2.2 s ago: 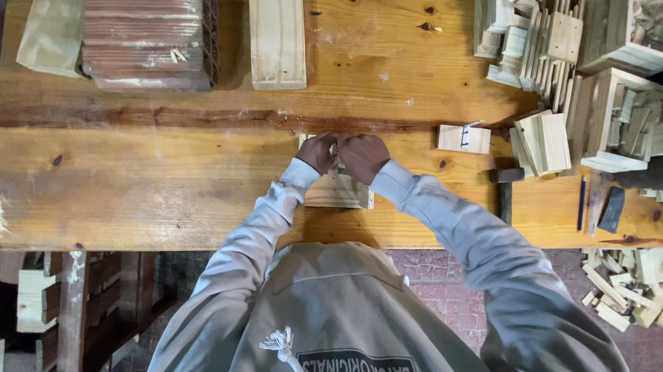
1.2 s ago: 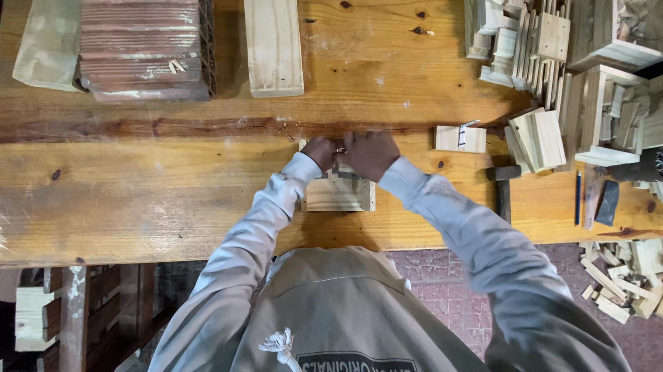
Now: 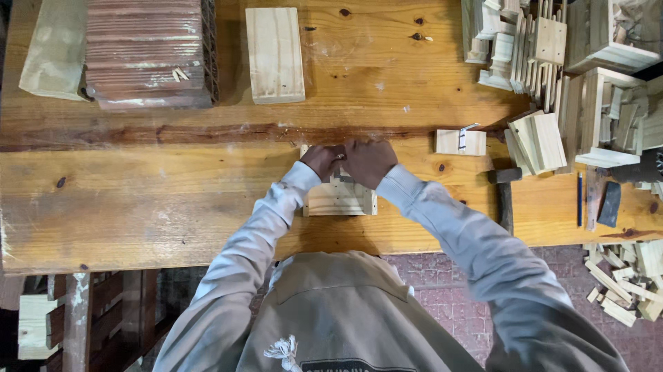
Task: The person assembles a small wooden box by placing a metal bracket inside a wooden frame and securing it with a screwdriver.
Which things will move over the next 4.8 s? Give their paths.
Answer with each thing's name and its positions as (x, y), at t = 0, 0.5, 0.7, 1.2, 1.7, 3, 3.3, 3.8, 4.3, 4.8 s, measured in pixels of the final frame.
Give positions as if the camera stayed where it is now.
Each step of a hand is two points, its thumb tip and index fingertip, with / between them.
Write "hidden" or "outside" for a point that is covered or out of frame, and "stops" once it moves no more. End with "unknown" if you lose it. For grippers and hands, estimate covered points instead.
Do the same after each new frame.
left hand: (342, 162)/(344, 154) (345, 167)/(343, 158) (339, 160)/(341, 156) (333, 155)/(338, 145) (332, 153)/(337, 149) (331, 152)/(339, 148) (340, 166)/(338, 164) (340, 162)/(328, 167) (337, 167)/(340, 160) (347, 169)/(342, 170)
right hand: (345, 159)/(357, 151) (350, 162)/(363, 167) (345, 162)/(351, 152) (353, 164)/(343, 153) (362, 168)/(352, 157) (345, 167)/(344, 165) (337, 161)/(344, 164) (346, 166)/(344, 159) (342, 166)/(352, 171) (350, 174)/(351, 167)

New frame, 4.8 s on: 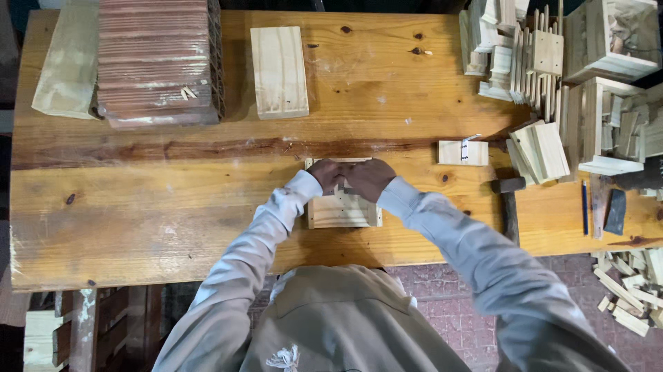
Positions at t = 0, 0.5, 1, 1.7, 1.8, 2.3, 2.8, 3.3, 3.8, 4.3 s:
screwdriver with black and yellow handle: hidden hidden hidden (373, 185) (401, 183) (409, 181) (402, 187) stops
small wooden panel with metal bracket: (463, 153) (463, 153) (463, 153) (463, 153) (463, 153) (463, 153) (455, 152) (437, 164) (347, 234) (341, 232)
left hand: (349, 181)/(345, 182) (350, 169)/(335, 176) (344, 176)/(347, 165) (364, 187)/(368, 165) (354, 169)/(356, 152) (416, 194)/(419, 197) (426, 196)/(427, 200) (434, 206)/(434, 207) (313, 227)/(317, 237) (336, 239)/(338, 228)
right hand: (352, 186)/(354, 179) (350, 172)/(353, 160) (347, 171)/(355, 180) (379, 193)/(386, 195) (401, 190)/(410, 191) (400, 204)/(416, 190) (460, 173)/(483, 137) (448, 186)/(458, 160) (359, 241)/(366, 246) (335, 246)/(347, 238)

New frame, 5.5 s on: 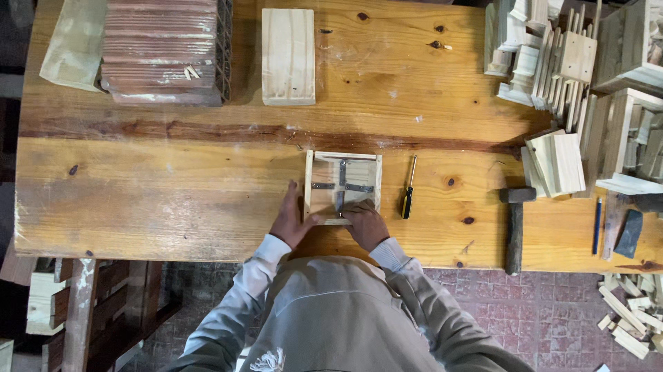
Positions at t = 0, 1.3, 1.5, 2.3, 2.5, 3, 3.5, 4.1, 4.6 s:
small metal screw: hidden hidden hidden hidden hidden (287, 136) (290, 136) (340, 187) (342, 188)
left hand: (321, 215)/(294, 182) (325, 214)/(305, 183) (324, 212)/(305, 182) (325, 213)/(305, 182) (325, 214)/(305, 183) (311, 192)/(297, 172) (294, 141)/(287, 139) (337, 191)/(337, 187) (325, 195)/(322, 191)
right hand: (343, 223)/(342, 214) (347, 225)/(342, 204) (347, 225)/(343, 204) (344, 224)/(340, 204) (345, 224)/(340, 203) (343, 229)/(340, 205) (348, 226)/(350, 200) (342, 190)/(340, 183) (344, 195)/(347, 191)

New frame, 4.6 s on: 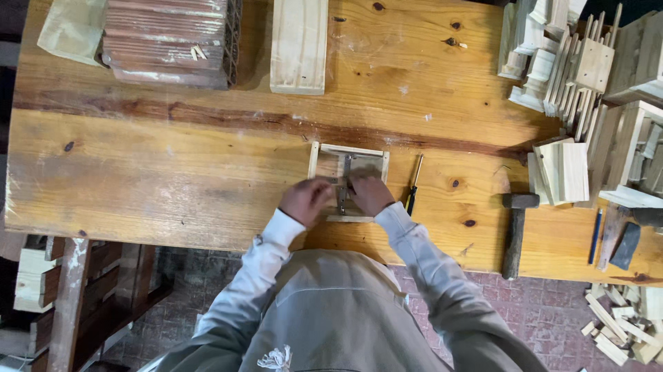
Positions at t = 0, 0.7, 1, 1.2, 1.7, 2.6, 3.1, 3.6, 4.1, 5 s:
screwdriver with black and yellow handle: (413, 187) (413, 187) (413, 187) (413, 187) (413, 187) (413, 187) (413, 187) (413, 187) (419, 186) (358, 187)
left hand: (331, 190)/(329, 186) (329, 216)/(330, 211) (332, 217)/(331, 212) (333, 216)/(332, 211) (331, 216)/(333, 211) (353, 220)/(337, 201) (360, 226)/(342, 201) (365, 232)/(346, 196) (337, 233)/(335, 200) (332, 217)/(344, 193)
right hand: (349, 191)/(352, 187) (345, 187)/(349, 187) (346, 185)/(348, 184) (345, 185)/(346, 184) (349, 187)/(344, 186) (350, 187)/(348, 185) (349, 181)/(352, 183) (398, 164)/(407, 178) (413, 198)/(422, 203) (364, 192)/(368, 189)

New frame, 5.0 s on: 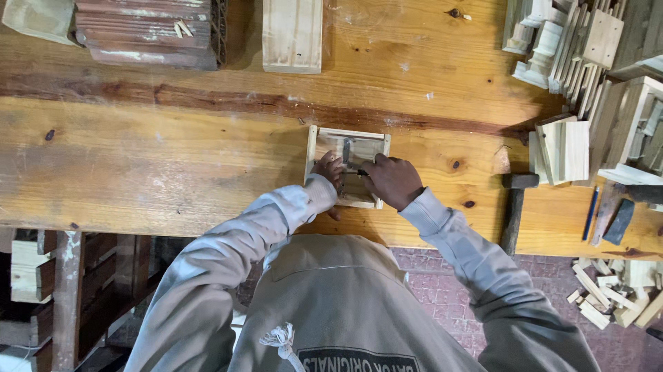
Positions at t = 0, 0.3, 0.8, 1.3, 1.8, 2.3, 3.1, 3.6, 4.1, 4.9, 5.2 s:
screwdriver with black and yellow handle: (359, 173) (346, 175) (342, 177) (349, 178) (346, 177) (344, 175) (345, 171) (342, 174) (347, 172) stops
left hand: (333, 203)/(344, 178) (331, 206)/(343, 179) (332, 208)/(343, 177) (333, 213)/(344, 178) (332, 216)/(343, 178) (336, 218)/(345, 176) (350, 212)/(342, 182) (350, 175)/(347, 166) (353, 179)/(352, 160) (355, 175)/(352, 164) (354, 174)/(348, 170)
right hand: (366, 178)/(370, 175) (358, 180)/(350, 167) (340, 181)/(341, 162) (361, 182)/(358, 166) (356, 185)/(357, 172) (355, 187)/(354, 177) (353, 178)/(360, 184) (350, 172)/(360, 179) (357, 179)/(362, 169) (357, 173)/(367, 154) (356, 174)/(360, 168)

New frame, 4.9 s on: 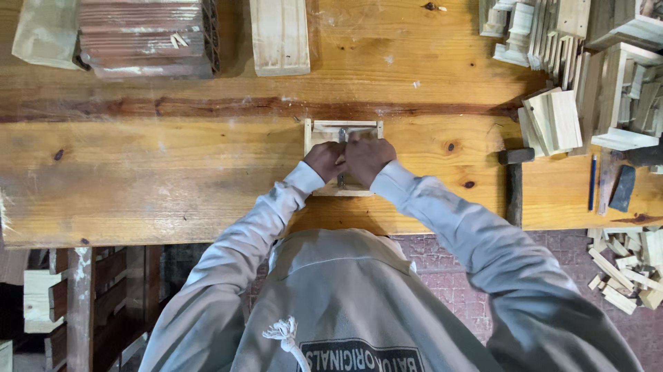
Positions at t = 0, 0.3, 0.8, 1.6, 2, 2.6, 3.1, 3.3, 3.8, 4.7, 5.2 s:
left hand: (350, 164)/(346, 155) (348, 162)/(342, 160) (350, 154)/(343, 155) (343, 196)/(347, 184) (344, 190)/(346, 181) (340, 189)/(343, 174) (340, 188)/(342, 176) (340, 188)/(343, 176) (344, 182)/(337, 183) (339, 186)/(339, 180) (340, 192)/(340, 175)
right hand: (351, 160)/(358, 142) (349, 157)/(353, 151) (355, 157)/(356, 149) (365, 154)/(359, 141) (362, 158)/(358, 155) (359, 155)/(355, 151) (347, 150)/(361, 150) (350, 155)/(363, 154) (345, 168)/(356, 171) (342, 174)/(351, 176) (356, 165)/(369, 164)

